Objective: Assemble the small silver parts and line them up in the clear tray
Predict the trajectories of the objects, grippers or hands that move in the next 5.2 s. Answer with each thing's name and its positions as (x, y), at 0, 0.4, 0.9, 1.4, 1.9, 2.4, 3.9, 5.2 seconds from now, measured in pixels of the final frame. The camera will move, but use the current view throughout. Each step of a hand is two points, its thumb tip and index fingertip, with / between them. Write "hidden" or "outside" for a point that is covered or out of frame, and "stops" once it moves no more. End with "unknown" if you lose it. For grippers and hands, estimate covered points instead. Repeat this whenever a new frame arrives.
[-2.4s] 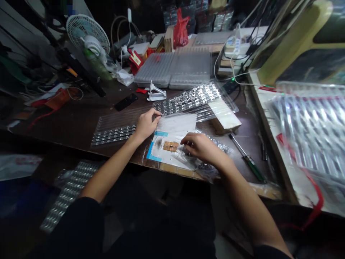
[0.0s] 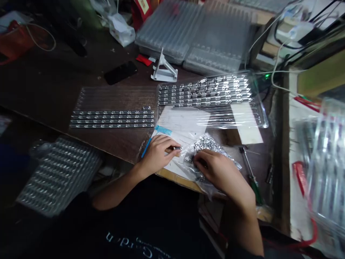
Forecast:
small silver cylindrical part: (177, 148) (177, 148) (167, 146) (138, 109) (142, 105) (145, 104) (139, 109) (139, 109)
left hand: (180, 149)/(179, 148) (180, 149)/(179, 150) (175, 147)/(174, 144) (140, 113)/(141, 111) (146, 104)/(148, 104) (148, 105)/(149, 107) (170, 148)/(172, 148) (163, 144)/(164, 143)
right hand: (198, 161)/(195, 163) (194, 161)/(193, 163) (189, 149)/(182, 149) (174, 148)/(168, 147) (176, 152)/(169, 151) (184, 151)/(177, 147) (188, 149)/(182, 149) (174, 151)/(169, 149)

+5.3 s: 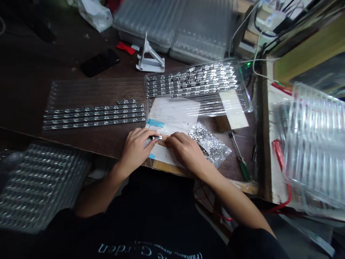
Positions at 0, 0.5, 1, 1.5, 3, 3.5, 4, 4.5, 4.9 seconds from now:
small silver cylindrical part: (156, 137) (163, 136) (172, 141) (172, 140) (133, 100) stops
small silver cylindrical part: hidden hidden hidden hidden hidden hidden (165, 139) (164, 141) (155, 136)
left hand: (157, 139)/(159, 137) (164, 137)/(163, 135) (175, 142)/(173, 142) (174, 141)/(172, 142) (133, 99)/(137, 98) (177, 96)/(177, 95) (165, 137)/(166, 137) (168, 142)/(167, 141) (158, 139)/(158, 136)
right hand: (170, 144)/(165, 143) (197, 149)/(192, 148) (203, 151)/(198, 154) (202, 136)/(193, 135) (190, 145)/(185, 144) (197, 148)/(193, 151) (192, 137)/(188, 139) (178, 140)/(174, 141) (169, 144)/(164, 143)

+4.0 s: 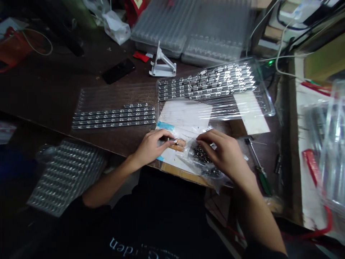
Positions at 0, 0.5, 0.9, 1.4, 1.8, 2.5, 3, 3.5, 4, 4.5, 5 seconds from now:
small silver cylindrical part: (172, 141) (173, 143) (166, 139) (182, 143) (180, 144) (178, 141) (147, 109) (150, 103) stops
small silver cylindrical part: hidden hidden hidden hidden hidden hidden hidden hidden (177, 94) (182, 120) (173, 144)
left hand: (173, 140)/(174, 139) (176, 145)/(175, 144) (167, 141)/(167, 139) (185, 144)/(183, 144) (183, 143)/(182, 144) (178, 141)/(177, 138) (148, 111)/(149, 109) (151, 102)/(151, 103) (178, 98)/(180, 95) (182, 120)/(184, 119) (174, 144)/(175, 143)
right hand: (201, 140)/(196, 142) (187, 143)/(182, 143) (177, 147)/(172, 146) (197, 153)/(197, 150) (201, 154)/(196, 156) (192, 143)/(183, 143) (181, 147)/(173, 147) (196, 142)/(190, 140) (201, 153)/(200, 157) (202, 143)/(195, 144) (192, 144)/(185, 144)

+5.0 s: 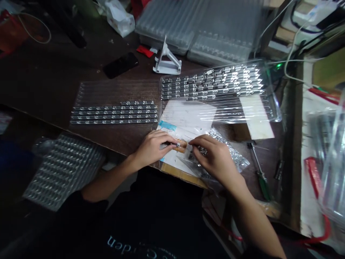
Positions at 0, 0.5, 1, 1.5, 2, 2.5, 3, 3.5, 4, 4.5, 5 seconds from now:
small silver cylindrical part: (175, 145) (168, 135) (174, 139) (182, 143) (182, 144) (149, 104) stops
small silver cylindrical part: hidden hidden hidden hidden hidden hidden hidden hidden (178, 110) (175, 144) (164, 138)
left hand: (176, 144)/(177, 144) (168, 136)/(170, 136) (176, 140)/(176, 139) (185, 145)/(183, 145) (183, 143)/(181, 145) (148, 108)/(152, 107) (149, 99)/(152, 99) (155, 98)/(159, 97) (173, 112)/(174, 111) (178, 145)/(179, 143) (170, 139)/(171, 139)
right hand: (195, 146)/(188, 145) (183, 146)/(176, 145) (206, 149)/(190, 144) (198, 151)/(193, 149) (197, 146)/(191, 145) (183, 148)/(175, 148) (192, 145)/(185, 140) (194, 154)/(193, 155) unknown

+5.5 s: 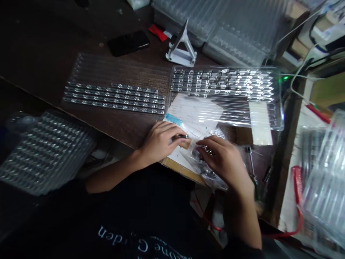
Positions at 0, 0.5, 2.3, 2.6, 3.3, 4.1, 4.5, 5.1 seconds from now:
small silver cylindrical part: (183, 137) (186, 142) (158, 90) stops
small silver cylindrical part: hidden hidden hidden hidden (183, 136) (173, 134) (175, 132) (188, 140)
left hand: (186, 139)/(183, 137) (191, 144)/(188, 142) (161, 89)/(161, 91) (171, 90)/(175, 89) (182, 135)/(184, 136) (175, 136)/(176, 135) (178, 135)/(179, 133) (190, 142)/(189, 142)
right hand: (197, 148)/(193, 146) (208, 156)/(205, 158) (209, 149)/(203, 147) unknown

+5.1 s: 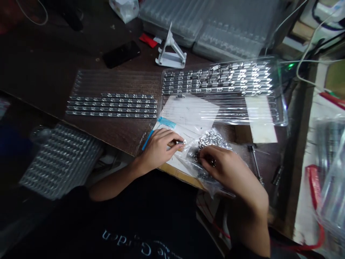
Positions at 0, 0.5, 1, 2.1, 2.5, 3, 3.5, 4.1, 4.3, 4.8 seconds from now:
small silver cylindrical part: (181, 142) (180, 143) (154, 117) (151, 94) stops
small silver cylindrical part: (181, 96) (181, 96) (181, 96) (181, 96) (176, 94) (176, 123) (173, 142) (173, 143) (167, 135) (169, 135)
left hand: (183, 144)/(182, 143) (181, 142)/(180, 143) (153, 118)/(156, 114) (152, 94)/(152, 95) (175, 95)/(175, 93) (174, 125)/(178, 123) (173, 142)/(175, 141) (173, 143)/(176, 142) (167, 136)/(170, 137) (171, 138)/(172, 136)
right hand: (202, 157)/(200, 159) (198, 144)/(193, 145) (180, 147)/(171, 147) (181, 146)/(174, 146) (179, 146)/(172, 143) (198, 156)/(196, 155) (201, 151)/(195, 150) (187, 143)/(180, 143) (180, 144)/(174, 142) (181, 146)/(174, 142)

